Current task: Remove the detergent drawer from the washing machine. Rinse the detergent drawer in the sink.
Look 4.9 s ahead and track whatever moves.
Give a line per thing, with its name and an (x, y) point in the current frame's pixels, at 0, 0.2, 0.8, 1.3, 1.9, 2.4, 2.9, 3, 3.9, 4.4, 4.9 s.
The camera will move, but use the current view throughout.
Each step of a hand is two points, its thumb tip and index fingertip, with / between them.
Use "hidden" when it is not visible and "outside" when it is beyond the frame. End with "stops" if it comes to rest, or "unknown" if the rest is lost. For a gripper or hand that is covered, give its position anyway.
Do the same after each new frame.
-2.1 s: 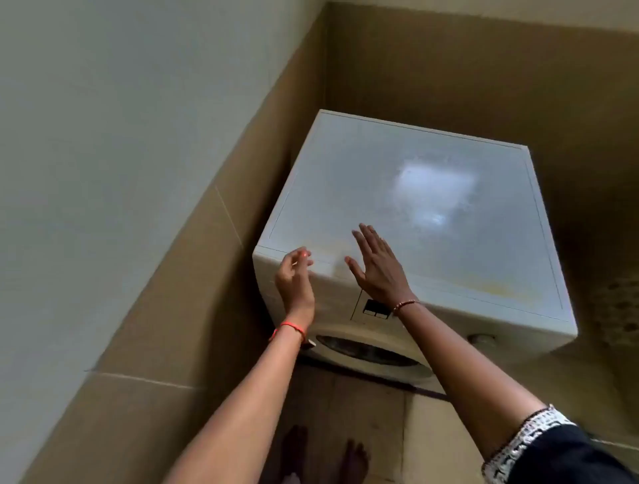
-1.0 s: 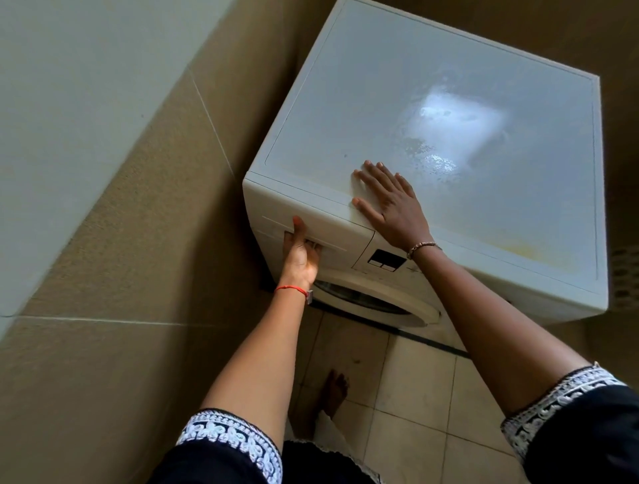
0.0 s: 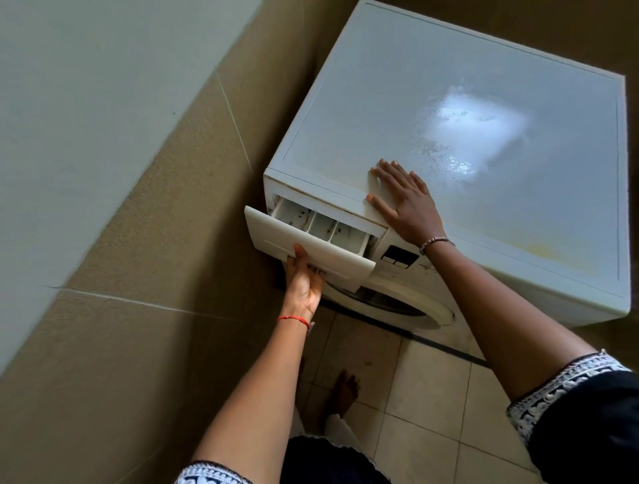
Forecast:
white detergent drawer with blue insert: (316, 237) (309, 249) (298, 263) (298, 265) (298, 265) (298, 263) (276, 304) (276, 321) (593, 446) outside hidden
left hand: (305, 242)/(299, 240) (295, 266)/(296, 256) (282, 290)/(287, 274) (275, 296)/(290, 277) (276, 280)/(281, 274) (284, 274)/(282, 276) (250, 333)/(254, 314) (241, 352)/(256, 329) (582, 438)/(530, 382) outside unknown
right hand: (370, 194)/(375, 165) (370, 194)/(375, 165) (371, 195)/(376, 166) (371, 194)/(376, 166) (317, 252)/(322, 226) (318, 256)/(324, 233) (321, 277)/(329, 248) (339, 270)/(349, 244) outside unknown

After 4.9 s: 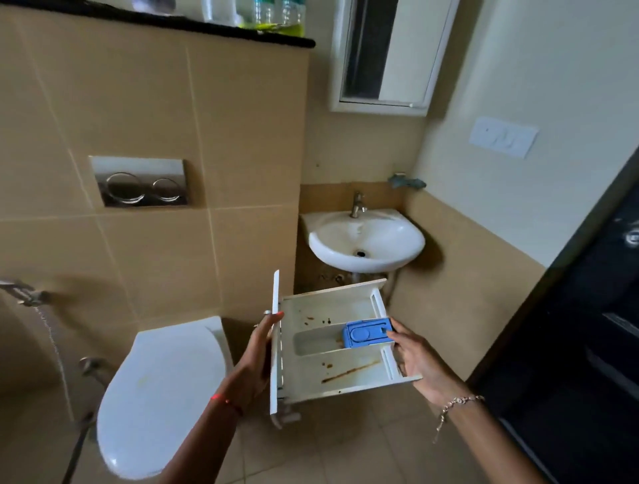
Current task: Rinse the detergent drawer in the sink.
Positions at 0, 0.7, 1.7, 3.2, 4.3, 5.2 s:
white detergent drawer with blue insert: (332, 341) (377, 258) (381, 216) (371, 238) stops
left hand: (283, 314)/(305, 333) (347, 239)/(360, 249) (360, 202)/(370, 210) (366, 213)/(359, 232) (365, 216)/(346, 218) (362, 218)/(347, 219)
right hand: (384, 336)/(373, 317) (411, 259)/(404, 248) (401, 217)/(398, 211) (386, 243)/(383, 242) (359, 195)/(356, 193) (358, 199)/(354, 193)

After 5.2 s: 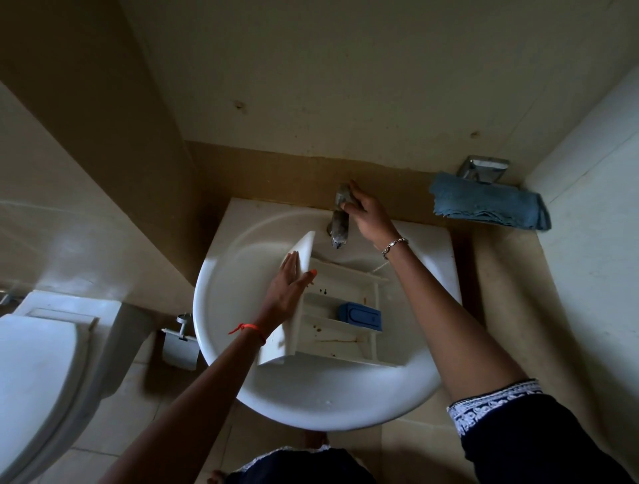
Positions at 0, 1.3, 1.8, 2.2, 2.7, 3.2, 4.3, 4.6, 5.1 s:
right hand: (344, 206)/(351, 184) (338, 255)/(335, 247) (344, 249)/(336, 246) (333, 252)/(322, 249) (341, 247)/(332, 242) (340, 281)/(326, 260) (316, 293)/(311, 294) (384, 309)/(367, 306) (333, 242)/(327, 236)

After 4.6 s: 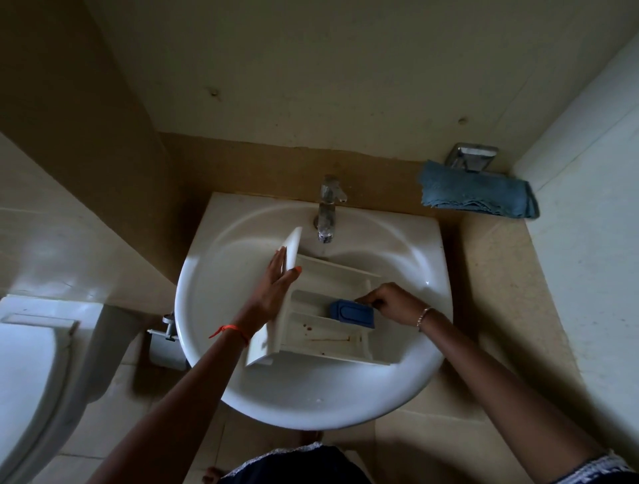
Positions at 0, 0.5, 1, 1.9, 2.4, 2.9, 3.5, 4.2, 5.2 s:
right hand: (373, 302)/(356, 300) (319, 236)/(313, 231) (322, 260)/(312, 272) (313, 268)/(308, 275) (332, 242)/(323, 241) (306, 281)/(297, 291) (329, 241)/(320, 240) (309, 319)/(295, 310) (335, 251)/(322, 257)

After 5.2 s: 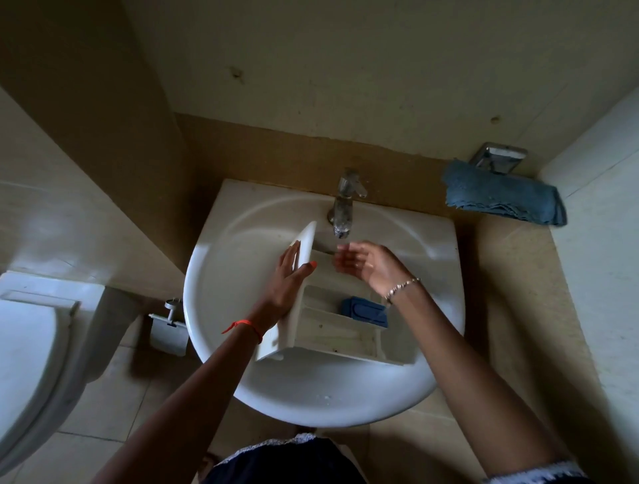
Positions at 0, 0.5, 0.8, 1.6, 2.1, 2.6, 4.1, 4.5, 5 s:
left hand: (314, 262)/(299, 239) (316, 261)/(298, 240) (313, 263)/(299, 239) (313, 261)/(298, 239) (313, 260)/(299, 239) (313, 261)/(299, 239) (314, 259)/(299, 241) (315, 258)/(296, 251) (312, 276)/(301, 293)
right hand: (350, 247)/(336, 253) (326, 250)/(329, 245) (320, 299)/(312, 318) (325, 284)/(318, 289) (368, 373)/(346, 352) (306, 352)/(297, 326) (332, 295)/(330, 304) (365, 269)/(361, 282) (329, 232)/(333, 228)

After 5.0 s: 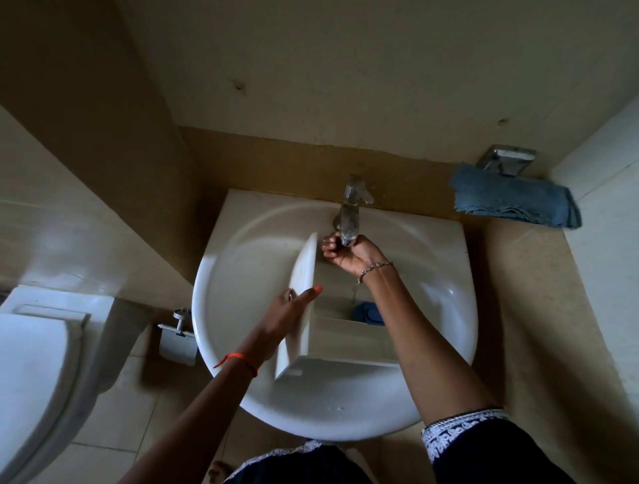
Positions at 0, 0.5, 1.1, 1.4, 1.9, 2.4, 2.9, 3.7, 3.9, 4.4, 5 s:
white detergent drawer with blue insert: (339, 312) (345, 313) (319, 320) (309, 320) (324, 312) (341, 292) (345, 298) (342, 299) (341, 299) (345, 297) (346, 297)
left hand: (320, 286)/(309, 302) (325, 286)/(308, 298) (316, 292)/(292, 297) (308, 293)/(281, 295) (327, 332)/(287, 259) (286, 351)/(285, 268) (285, 288)/(292, 274) (318, 284)/(303, 235) (319, 278)/(302, 233) (316, 261)/(302, 228) (314, 267)/(301, 230)
right hand: (335, 240)/(340, 236) (366, 308)/(367, 332) (380, 319)/(369, 323) (383, 320)/(377, 325) (377, 304)/(373, 306) (414, 319)/(411, 307) (413, 336)/(403, 316) (355, 243)/(339, 242) (346, 238)/(344, 238) (365, 242)/(366, 244) (358, 238)/(341, 240)

